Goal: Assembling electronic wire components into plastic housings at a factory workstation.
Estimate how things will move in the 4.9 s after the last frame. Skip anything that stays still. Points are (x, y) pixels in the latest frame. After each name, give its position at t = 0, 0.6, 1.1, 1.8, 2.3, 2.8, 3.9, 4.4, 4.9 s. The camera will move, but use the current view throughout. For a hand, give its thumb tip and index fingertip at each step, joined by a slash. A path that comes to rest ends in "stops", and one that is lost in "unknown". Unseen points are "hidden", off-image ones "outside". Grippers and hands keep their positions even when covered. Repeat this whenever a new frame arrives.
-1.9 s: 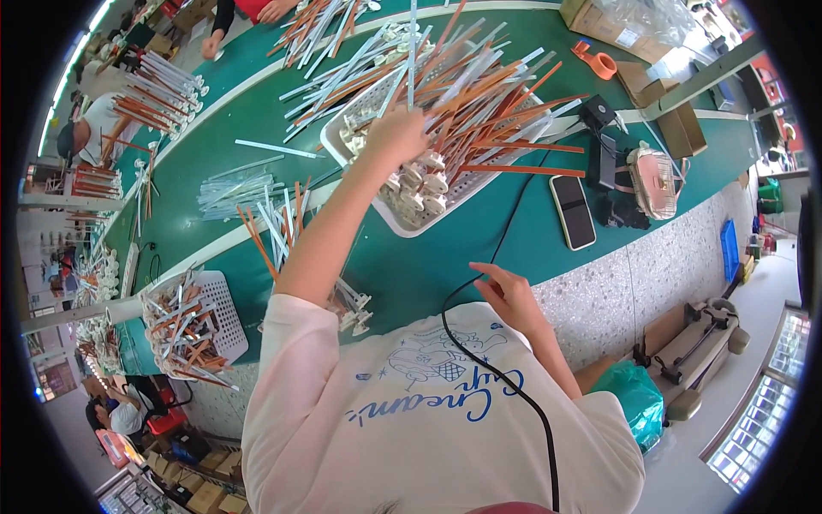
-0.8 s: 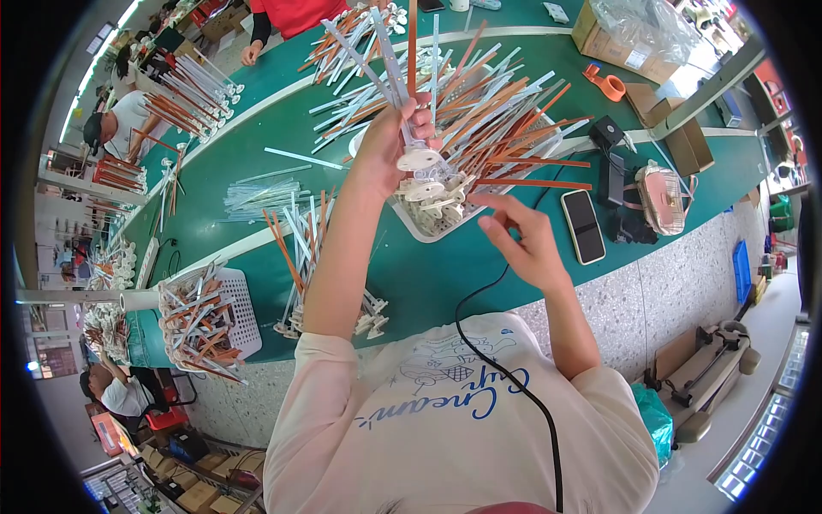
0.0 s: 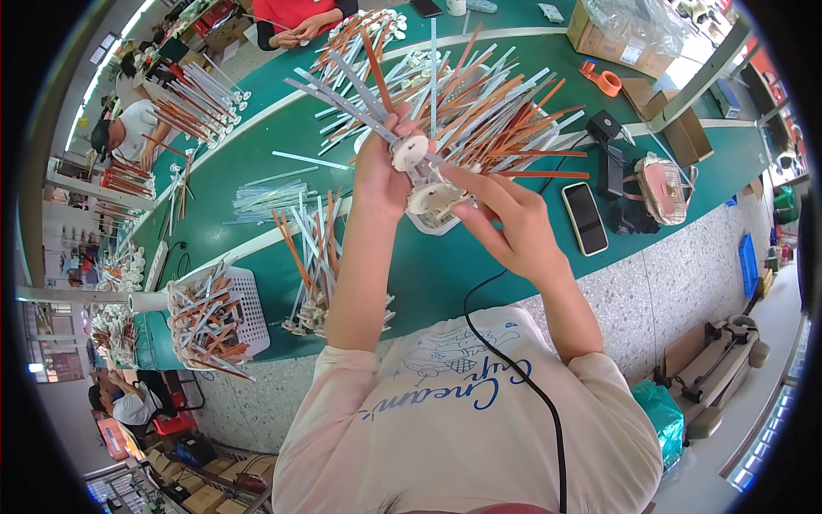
bunch of ribbon cables with white round housings: (390, 134) (373, 155) (361, 157) (336, 276) hidden hidden hidden hidden hidden
pile of orange and silver ribbon cables with housings: (316, 261) (316, 261) (316, 261) (316, 261) (334, 259) (327, 260) (332, 267) (349, 260) (333, 272)
left hand: (391, 117)/(406, 108) (353, 126)/(364, 115) (337, 135)/(348, 123) (322, 259)/(326, 258) (360, 256)/(344, 232) (329, 261)/(322, 262) (327, 273)/(323, 273) (353, 206)/(338, 190) (302, 235)/(287, 228)
right hand: (460, 214)/(451, 172) (419, 263)/(404, 221) (436, 253)/(426, 209) (501, 248)/(493, 229) (472, 272)/(462, 256) (475, 277)/(467, 260) (492, 270)/(487, 250) (489, 270)/(484, 250) (489, 288)/(483, 278)

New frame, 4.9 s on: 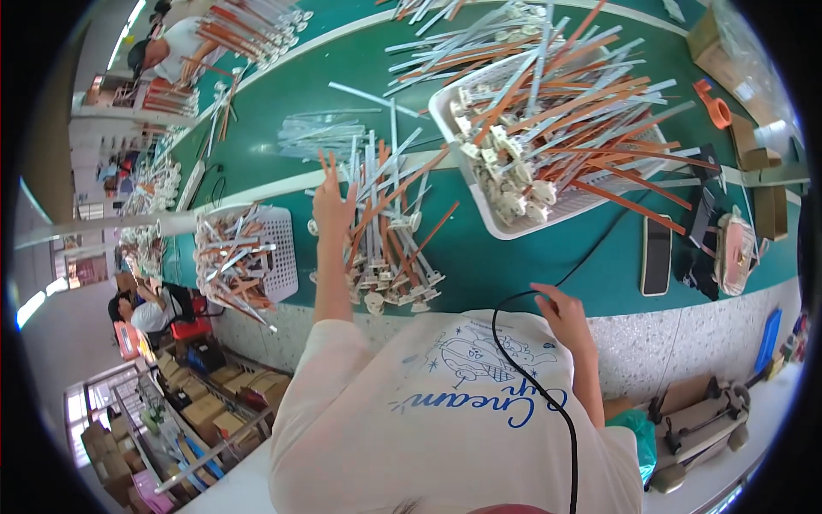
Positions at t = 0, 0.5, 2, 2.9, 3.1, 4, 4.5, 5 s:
pile of orange and silver ribbon cables with housings: (379, 229) (381, 228) (395, 237) (341, 244) (351, 236) (339, 237) stops
silver ribbon cable with white housing: hidden hidden hidden hidden hidden (477, 40) (381, 96) hidden
left hand: (351, 183)/(335, 173) (349, 209)/(326, 209) (419, 233)/(369, 190) (315, 180)/(309, 179) (313, 164)/(314, 161) (480, 47)/(486, 52) (382, 98)/(398, 91) (395, 238)/(387, 211)
right hand: (540, 299)/(537, 285) (456, 281)/(472, 268) (434, 246)/(450, 223) (404, 246)/(403, 215) (418, 243)/(418, 215) (519, 278)/(511, 261) (528, 276)/(519, 259) (525, 283)/(518, 269)

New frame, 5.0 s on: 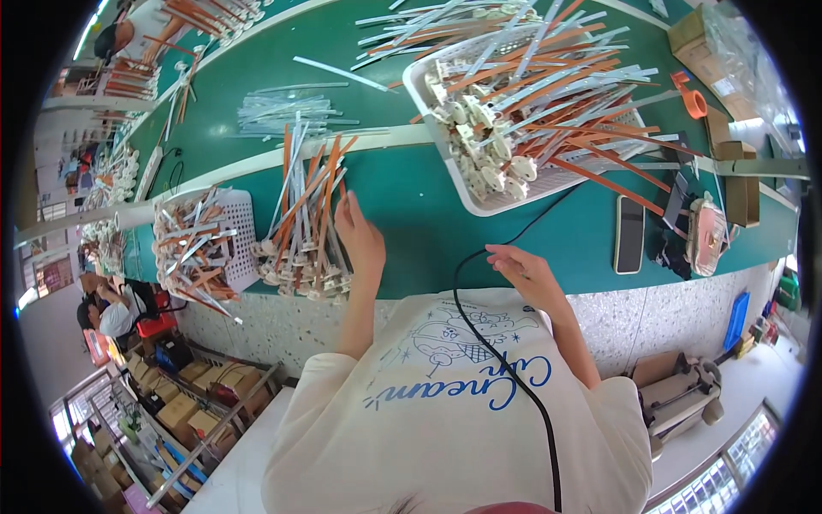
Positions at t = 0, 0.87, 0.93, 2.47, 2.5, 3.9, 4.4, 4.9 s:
orange ribbon cable with white housing: hidden (471, 63) (467, 59) (348, 230) stops
orange ribbon cable with white housing: hidden hidden hidden hidden hidden hidden (643, 82) (596, 126)
left hand: (362, 218)/(354, 190) (475, 81)/(468, 72) (472, 81)/(467, 71) (441, 144)/(432, 120) (456, 132)/(447, 106) (391, 264)/(363, 240) (382, 256)/(360, 235) (473, 181)/(450, 135)

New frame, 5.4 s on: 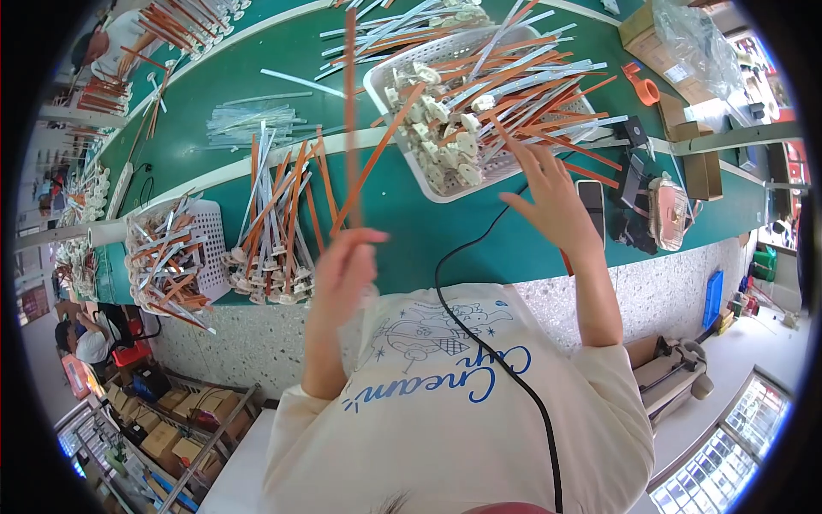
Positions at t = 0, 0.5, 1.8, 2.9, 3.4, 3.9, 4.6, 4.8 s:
orange ribbon cable with white housing: (353, 161) (237, 233) (255, 213) (268, 216) (277, 212) (311, 219) (327, 222) (330, 222)
silver and orange ribbon cable with white housing: hidden (546, 166) (582, 181) (553, 184) (554, 186) (552, 190) stops
silver ribbon cable with white housing: hidden hidden (598, 123) (553, 136) stops
left hand: (366, 250)/(377, 237) (267, 276)/(278, 260) (285, 257)/(297, 239) (290, 251)/(302, 238) (302, 248)/(312, 243) (342, 259)/(334, 267) (358, 269)/(344, 274) (358, 271)/(343, 276)
right hand: (512, 188)/(516, 142) (560, 188)/(554, 160) (587, 186)/(593, 158) (558, 187)/(559, 161) (560, 193)/(561, 167) (557, 194)/(557, 169) stops

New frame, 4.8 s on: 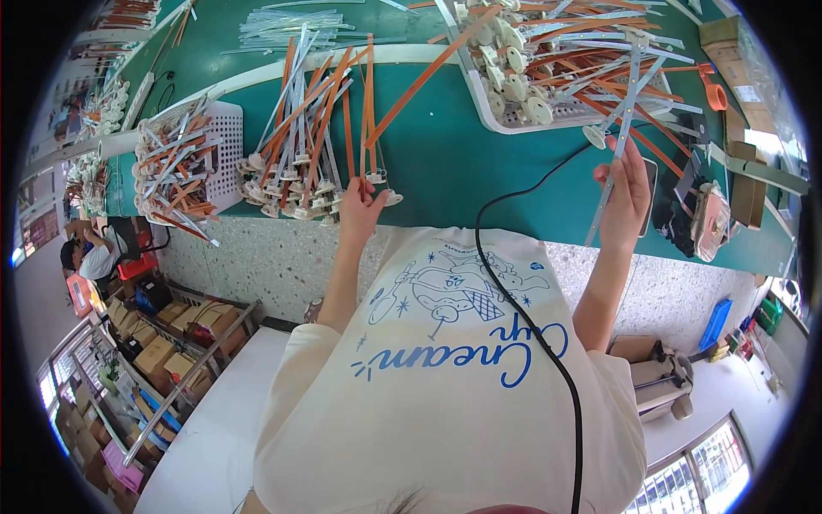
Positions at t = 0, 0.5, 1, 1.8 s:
orange ribbon cable with white housing: (363, 135) (347, 135) (362, 128) hidden
orange ribbon cable with white housing: (428, 75) (428, 75) (425, 35) hidden
silver and orange ribbon cable with white housing: (619, 152) (504, 185) (393, 115) (406, 135)
left hand: (386, 192)/(368, 195) (362, 174)/(362, 163) (368, 172)/(354, 153) outside
right hand: (620, 161)/(624, 136) (535, 192)/(519, 194) (393, 153)/(396, 154) (562, 183)/(561, 168)

